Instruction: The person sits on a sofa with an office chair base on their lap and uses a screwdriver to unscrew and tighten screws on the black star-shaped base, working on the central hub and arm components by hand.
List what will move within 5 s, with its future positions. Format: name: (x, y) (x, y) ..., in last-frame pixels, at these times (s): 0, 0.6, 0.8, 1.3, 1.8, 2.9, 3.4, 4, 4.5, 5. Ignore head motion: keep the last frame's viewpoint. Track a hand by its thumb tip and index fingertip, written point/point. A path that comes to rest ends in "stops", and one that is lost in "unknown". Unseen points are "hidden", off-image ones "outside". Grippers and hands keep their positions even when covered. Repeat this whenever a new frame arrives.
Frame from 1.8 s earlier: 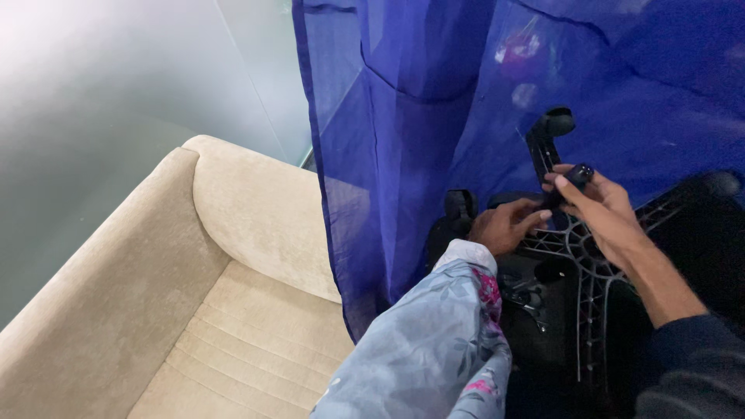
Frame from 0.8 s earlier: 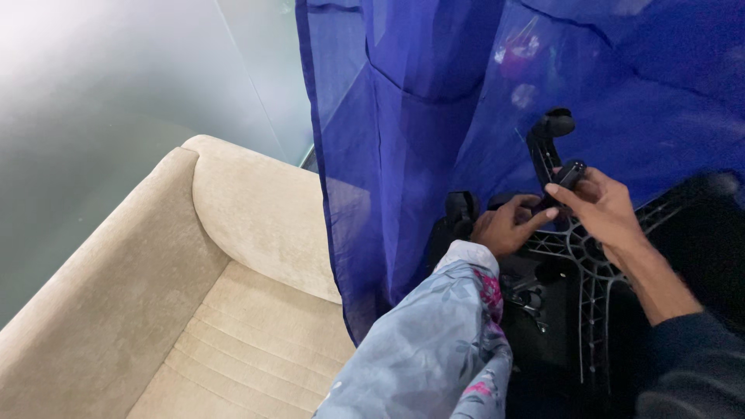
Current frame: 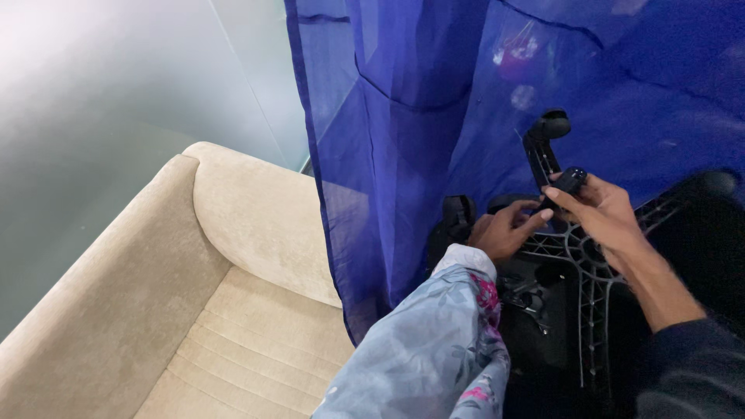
black-handled screwdriver: (560, 192) (558, 192) (554, 192) (555, 196) (554, 190) (555, 191) (554, 190) (549, 187) stops
left hand: (545, 214)/(536, 211) (544, 215)/(537, 215) (544, 219)/(528, 208) (547, 223)/(531, 211) (541, 213)/(536, 211) (542, 215)/(532, 211) (540, 212)/(531, 211) (539, 213)/(528, 209) (535, 201)/(536, 198) (539, 207)/(534, 202)
right hand: (550, 195)/(552, 183) (547, 194)/(554, 184) (549, 203)/(558, 190) (545, 198)/(555, 198) (549, 187)/(548, 173) (539, 197)/(549, 187) (548, 194)/(548, 173) (539, 191)/(549, 190) (546, 178)/(545, 163) (541, 186)/(547, 173)

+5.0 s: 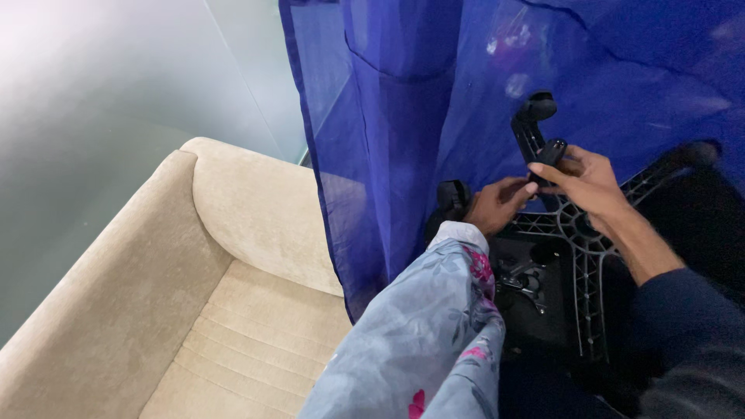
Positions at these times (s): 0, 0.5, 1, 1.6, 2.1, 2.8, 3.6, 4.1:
left hand: (534, 189)/(529, 186) (533, 197)/(518, 190) (531, 189)/(519, 188) (526, 184)/(522, 182) (525, 195)/(513, 189) (527, 186)/(524, 183) (527, 190)/(517, 180) (523, 194)/(512, 184)
right hand: (534, 168)/(540, 155) (531, 173)/(549, 174) (529, 167)/(531, 161) (528, 166)/(533, 156) (528, 166)/(538, 168) (532, 165)/(530, 154) (528, 166)/(531, 154) (530, 171)/(540, 169)

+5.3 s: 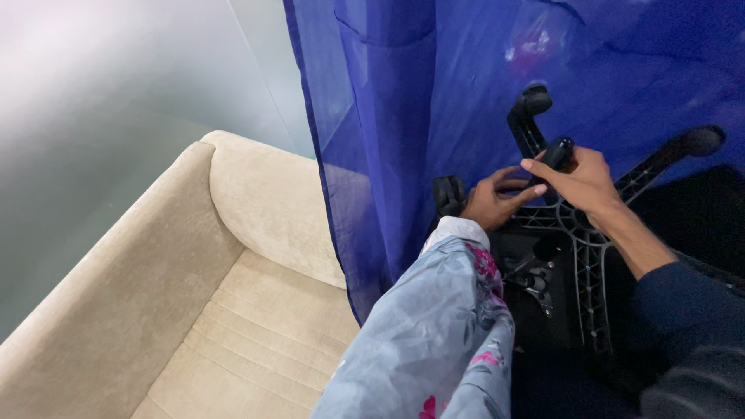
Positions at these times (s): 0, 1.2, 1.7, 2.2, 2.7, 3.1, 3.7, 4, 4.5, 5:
black-handled screwdriver: (547, 163) (542, 164) (544, 159) (541, 159) (562, 150) (551, 159) (547, 158) (545, 156) (554, 162) (556, 159)
left hand: (535, 188)/(515, 175) (534, 191)/(518, 182) (531, 186)/(523, 182) (532, 183)/(528, 184) (548, 185)/(530, 180) (543, 181)/(537, 184) (541, 188)/(526, 181) (540, 185)/(530, 180) (541, 190)/(527, 184) (544, 188)/(533, 187)
right hand: (532, 168)/(543, 166) (530, 168)/(539, 162) (531, 162)/(535, 151) (534, 164)/(534, 150) (555, 153)/(564, 141) (546, 158)/(545, 142) (538, 168)/(553, 164) (533, 164)/(541, 155) (540, 169)/(554, 172) (540, 168)/(549, 168)

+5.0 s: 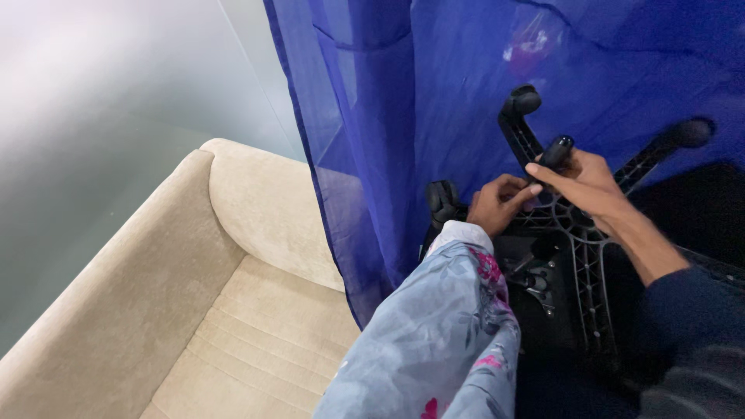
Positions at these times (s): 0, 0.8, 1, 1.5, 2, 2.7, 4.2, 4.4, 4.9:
right hand: (533, 171)/(542, 170) (537, 173)/(545, 170) (544, 167)/(538, 156) (543, 173)/(553, 158) (549, 165)/(558, 160) (546, 173)/(555, 165) (545, 167)/(543, 154) (534, 170)/(543, 166) (541, 167)/(539, 147)

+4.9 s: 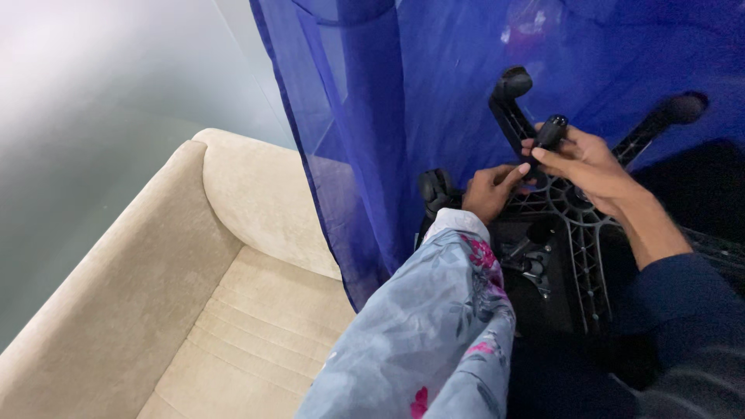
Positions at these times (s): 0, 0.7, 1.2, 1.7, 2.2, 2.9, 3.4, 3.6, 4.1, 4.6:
black-handled screwdriver: (542, 143) (542, 143) (540, 145) (545, 147) (550, 193) (551, 183) (553, 173) (550, 170) (551, 171) (562, 171)
left hand: (525, 168)/(524, 171) (530, 169)/(524, 168) (530, 169)/(531, 171) (539, 175)/(526, 171) (523, 198)/(544, 213) (528, 179)/(541, 185) (537, 172)/(543, 180) (528, 165)/(536, 183) (527, 164)/(540, 180) (534, 172)/(535, 182)
right hand: (534, 150)/(532, 130) (526, 144)/(535, 136) (539, 148)/(535, 132) (535, 152)/(545, 136) (555, 185)/(578, 183) (548, 175)/(565, 173) (553, 171)/(567, 165) (553, 180)/(565, 165) (550, 178)/(573, 183) (561, 163)/(587, 181)

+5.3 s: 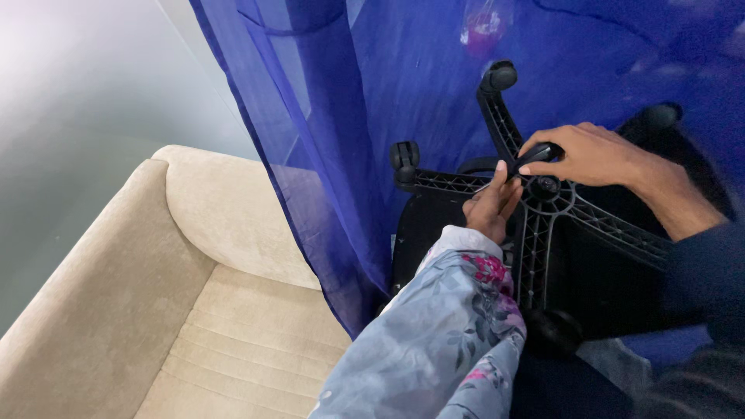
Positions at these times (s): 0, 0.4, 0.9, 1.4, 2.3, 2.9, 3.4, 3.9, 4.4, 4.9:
black-handled screwdriver: (527, 161) (527, 164) (527, 165) (525, 170) (526, 177) (524, 181) (525, 183) (529, 188) (528, 184) (530, 181)
right hand: (524, 171)/(530, 155) (520, 183)/(519, 154) (523, 181)/(529, 166) (521, 179)/(537, 181) (527, 187)/(532, 179) (522, 168)/(549, 187) (524, 175)/(556, 189) (528, 179)/(545, 196) (526, 163)/(550, 185) (529, 167)/(555, 191)

